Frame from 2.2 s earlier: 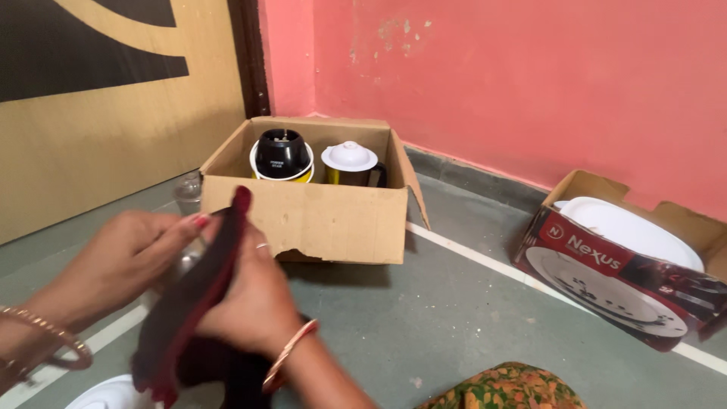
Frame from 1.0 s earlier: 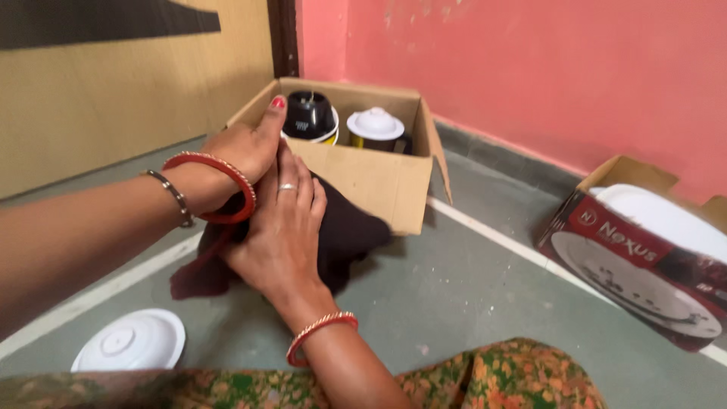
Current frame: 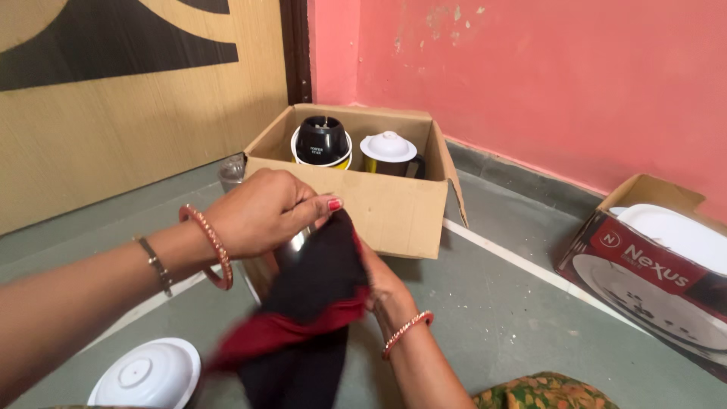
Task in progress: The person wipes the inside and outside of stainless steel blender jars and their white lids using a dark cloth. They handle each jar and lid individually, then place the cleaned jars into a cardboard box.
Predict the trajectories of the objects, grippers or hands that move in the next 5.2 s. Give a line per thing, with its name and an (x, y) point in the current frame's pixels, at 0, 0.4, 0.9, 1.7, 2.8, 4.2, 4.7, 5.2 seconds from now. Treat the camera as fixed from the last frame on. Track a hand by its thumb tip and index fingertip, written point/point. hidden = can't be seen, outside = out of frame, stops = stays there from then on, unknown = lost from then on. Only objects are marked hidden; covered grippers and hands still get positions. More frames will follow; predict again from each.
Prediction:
large stainless steel blender jar: (284, 259) (262, 246) (238, 233) (259, 232) (254, 296) (232, 277) (217, 289) (209, 275)
black and maroon cloth: (301, 312) (246, 259) (276, 288) (316, 296) (300, 309) (242, 287) (209, 245) (256, 269)
left hand: (332, 202)/(306, 225) (258, 168)/(239, 201) (217, 167)/(208, 207) (259, 181)/(250, 200) (240, 261)/(247, 243) (205, 265)/(231, 249) (197, 257)/(210, 239) (197, 249)/(212, 235)
right hand: (321, 230)/(314, 205) (218, 283)/(275, 176) (301, 231)/(286, 225) (331, 259)/(341, 268) (291, 262)/(301, 250) (189, 309)/(212, 317) (188, 229)/(209, 226) (213, 302)/(219, 296)

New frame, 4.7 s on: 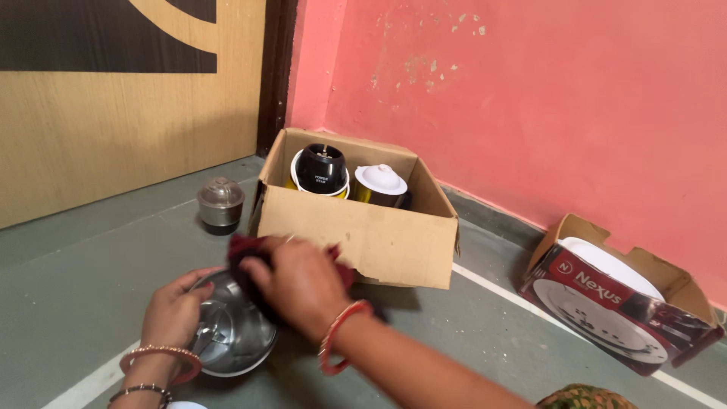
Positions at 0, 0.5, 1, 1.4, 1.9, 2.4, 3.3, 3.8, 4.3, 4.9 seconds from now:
large stainless steel blender jar: (231, 326) (224, 311) (239, 302) (237, 296) (220, 308) (234, 305) (265, 317) (233, 320) (198, 308) (200, 316)
black and maroon cloth: (267, 278) (261, 300) (258, 314) (264, 313) (265, 294) (271, 287) (287, 321) (245, 387) (209, 370) (240, 341)
left hand: (208, 290)/(219, 269) (211, 282)/(225, 265) (215, 293)/(234, 269) (198, 292)/(212, 264) (192, 301)/(201, 271) (208, 303)/(215, 273) (238, 296)/(247, 279) (223, 314)/(254, 294) (167, 307)/(163, 285) (199, 312)/(220, 288)
right hand: (249, 262)/(262, 258) (215, 341)/(216, 333) (218, 352)/(221, 326) (205, 322)/(207, 312) (230, 337)/(229, 337) (225, 313)/(222, 299) (253, 353)/(251, 330) (222, 344)/(223, 339) (173, 333)/(165, 328) (191, 349)/(191, 343)

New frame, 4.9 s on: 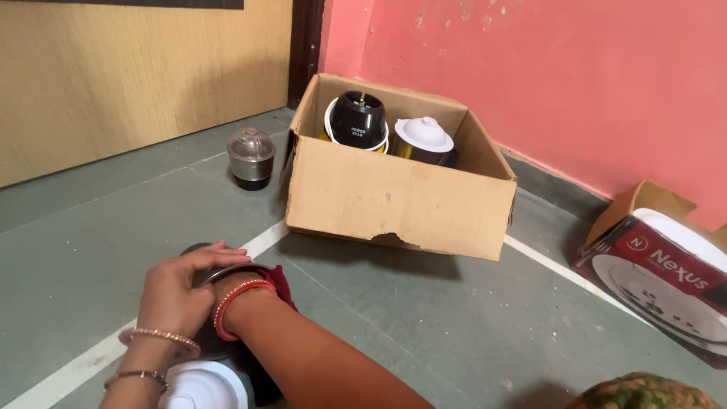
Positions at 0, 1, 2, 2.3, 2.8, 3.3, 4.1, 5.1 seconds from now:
large stainless steel blender jar: (222, 284) (182, 266) (218, 276) (247, 324) (237, 278) (249, 290) (255, 287) (254, 278)
black and maroon cloth: (267, 307) (368, 331) (251, 337) (315, 342) (307, 307) (296, 274) (283, 270) (279, 316)
left hand: (220, 280)/(242, 254) (141, 261)/(127, 236) (189, 264)/(199, 230) (228, 281)/(225, 251) (203, 269)/(208, 225) (205, 274)/(233, 235) (210, 278)/(235, 236) (208, 281)/(225, 236)
right hand: (217, 314)/(217, 307) (318, 274)/(327, 280) (262, 273)/(276, 238) (264, 272)/(239, 255) (306, 242)/(348, 212) (226, 330)/(236, 311) (252, 325)/(237, 323) (223, 329)/(219, 276)

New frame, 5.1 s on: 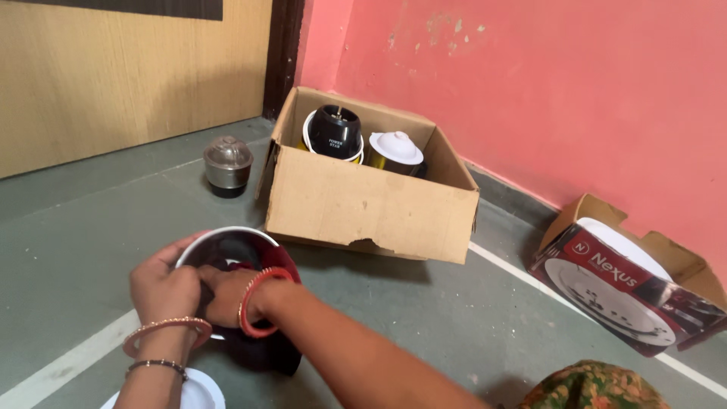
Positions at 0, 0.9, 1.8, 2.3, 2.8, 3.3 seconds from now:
large stainless steel blender jar: (231, 276) (225, 261) stops
black and maroon cloth: (256, 312) (274, 272) outside (393, 345) (408, 359) (393, 320)
white domed jar lid: (191, 392) (191, 392) outside (383, 346) (595, 346) (403, 322)
left hand: (187, 278)/(204, 235) (172, 254)/(152, 245) (197, 340)/(182, 362) (291, 264)/(277, 294) (375, 239)/(339, 293) (274, 232)/(264, 265)
right hand: (200, 325)/(195, 275) (254, 294)/(249, 272) (252, 373)/(250, 343) (403, 269)/(366, 250) (382, 301)/(358, 263) (392, 257)/(383, 236)

